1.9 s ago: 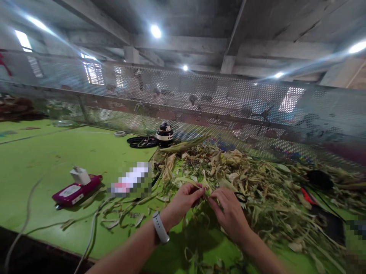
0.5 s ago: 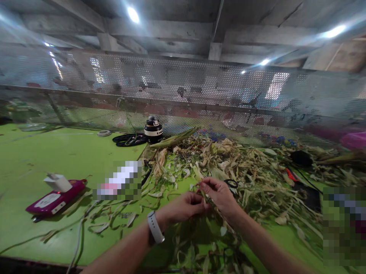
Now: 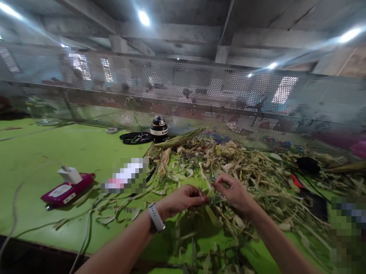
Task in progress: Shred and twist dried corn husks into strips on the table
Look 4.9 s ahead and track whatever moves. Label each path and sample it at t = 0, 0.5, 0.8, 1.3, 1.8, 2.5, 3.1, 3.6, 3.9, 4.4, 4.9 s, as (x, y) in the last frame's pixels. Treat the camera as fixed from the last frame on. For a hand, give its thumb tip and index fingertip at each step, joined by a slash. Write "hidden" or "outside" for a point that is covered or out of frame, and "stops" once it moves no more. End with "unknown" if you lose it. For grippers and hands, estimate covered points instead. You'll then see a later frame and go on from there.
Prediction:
pale green corn husk strip: (209, 193) (208, 194) (203, 187) (203, 188) (202, 185) (206, 188) (207, 186) (203, 186) (200, 185) (192, 175) (196, 176)
left hand: (210, 200)/(206, 207) (206, 187)/(206, 192) (204, 184)/(201, 190) (204, 186)/(201, 188) (206, 185)/(202, 177) (210, 190)/(204, 188) (209, 189)/(208, 195) (203, 182)/(202, 185) (199, 179)/(196, 181) (190, 169)/(187, 166) (196, 176)/(192, 170)
right hand: (212, 183)/(218, 189) (220, 176)/(222, 181) (204, 195)/(206, 201) (205, 190)/(208, 195) (205, 189)/(202, 193) (206, 183)/(209, 186) (210, 180)/(211, 181) (207, 187)/(209, 196) (205, 192)/(205, 198) (192, 201)/(193, 209) (194, 199)/(192, 188)

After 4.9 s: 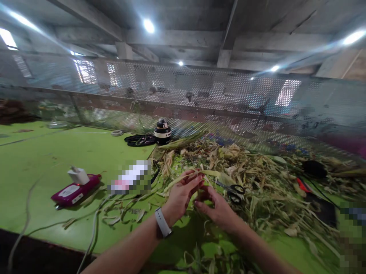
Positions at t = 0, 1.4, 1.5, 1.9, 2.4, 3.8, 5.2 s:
pale green corn husk strip: (200, 178) (202, 183) (202, 183) (210, 193) (210, 188) (211, 187) (208, 189)
left hand: (200, 178)/(196, 172) (200, 179)/(197, 177) (199, 180)/(196, 176) (208, 198)/(211, 196) (211, 192)/(208, 183) (210, 188)/(207, 191) (206, 191)/(207, 186)
right hand: (198, 201)/(196, 190) (209, 191)/(211, 175) (207, 194)/(204, 188) (215, 188)/(212, 189) (215, 185)/(213, 188) (219, 182)/(219, 186) (210, 191)/(211, 185)

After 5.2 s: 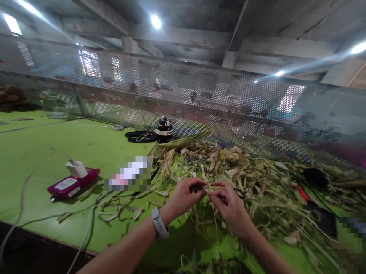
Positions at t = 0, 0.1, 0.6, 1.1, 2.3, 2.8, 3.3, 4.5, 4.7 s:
pale green corn husk strip: (208, 191) (208, 191) (210, 191) (208, 194) (217, 205) (216, 205) (218, 212) (206, 193) (205, 191)
left hand: (206, 193)/(207, 188) (207, 193)/(206, 185) (211, 195)/(206, 195) (205, 196)/(206, 194) (218, 210)/(214, 214) (219, 217)/(212, 223) (220, 222)/(216, 227) (208, 187)/(212, 186) (207, 184)/(210, 183)
right hand: (211, 194)/(211, 188) (211, 193)/(212, 187) (211, 192)/(217, 192) (211, 196)/(214, 187) (220, 179)/(219, 189) (214, 195)/(219, 201) (214, 188)/(213, 199) (200, 203)/(203, 209) (202, 198)/(209, 211)

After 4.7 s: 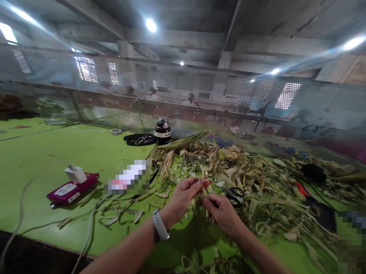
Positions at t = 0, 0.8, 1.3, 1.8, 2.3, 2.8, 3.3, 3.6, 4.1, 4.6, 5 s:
pale green corn husk strip: (204, 190) (207, 183) (202, 183) (211, 192) (213, 196) (212, 199) (211, 194) (212, 197) (212, 200) (205, 192) (205, 189)
left hand: (206, 183)/(208, 182) (208, 186)/(208, 187) (200, 177)/(198, 180) (215, 198)/(214, 200) (213, 200)/(211, 206) (211, 202)/(207, 212) (211, 196)/(208, 202) (212, 201)/(206, 208) (214, 209)/(206, 214) (207, 189)/(207, 192) (209, 188)/(203, 193)
right hand: (202, 197)/(209, 211) (219, 182)/(214, 188) (212, 187)/(210, 196) (215, 184)/(217, 199) (214, 186)/(212, 192) (217, 187)/(215, 189) (214, 186)/(216, 199) (215, 184)/(220, 202) (214, 185)/(220, 204) (206, 195)/(205, 202) (208, 193)/(214, 205)

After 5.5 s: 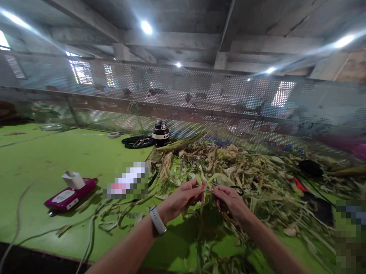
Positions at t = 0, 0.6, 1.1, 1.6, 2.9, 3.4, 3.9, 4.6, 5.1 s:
pale green corn husk strip: (206, 188) (208, 195) (201, 190) (198, 184) (206, 186) (203, 185) (206, 187) stops
left hand: (207, 188)/(207, 192) (212, 200)/(205, 207) (205, 187)/(202, 191) (198, 179)/(197, 180) (209, 194)/(209, 189) (206, 190)/(201, 185) (207, 197)/(203, 199) (203, 188)/(203, 183) (207, 190)/(201, 183)
right hand: (212, 189)/(217, 201) (210, 189)/(212, 201) (207, 195)/(207, 205) (208, 197)/(199, 189) (211, 188)/(210, 190) (207, 188)/(205, 192) (208, 194)/(207, 193) (210, 186)/(211, 190) (209, 187)/(209, 190)

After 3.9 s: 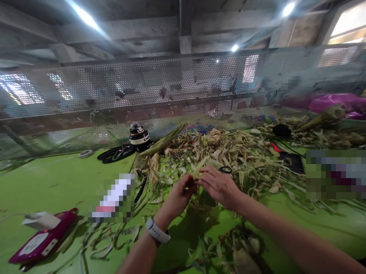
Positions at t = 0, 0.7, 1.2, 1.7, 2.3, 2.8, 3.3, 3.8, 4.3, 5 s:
left hand: (199, 186)/(196, 189) (193, 179)/(193, 174) (197, 180)/(191, 174) (184, 172)/(177, 168) (188, 175)/(186, 169) (199, 185)/(199, 179) (191, 178)/(186, 174) (193, 180)/(186, 180) (200, 183)/(188, 180) (199, 188)/(198, 188)
right hand: (200, 183)/(199, 182) (200, 175)/(202, 178) (199, 176)/(200, 178) (200, 188)/(196, 162) (198, 188)/(196, 186) (204, 171)/(204, 175) (205, 169)/(208, 159) (206, 178)/(202, 169) (198, 185)/(204, 189) (198, 181)/(200, 180)

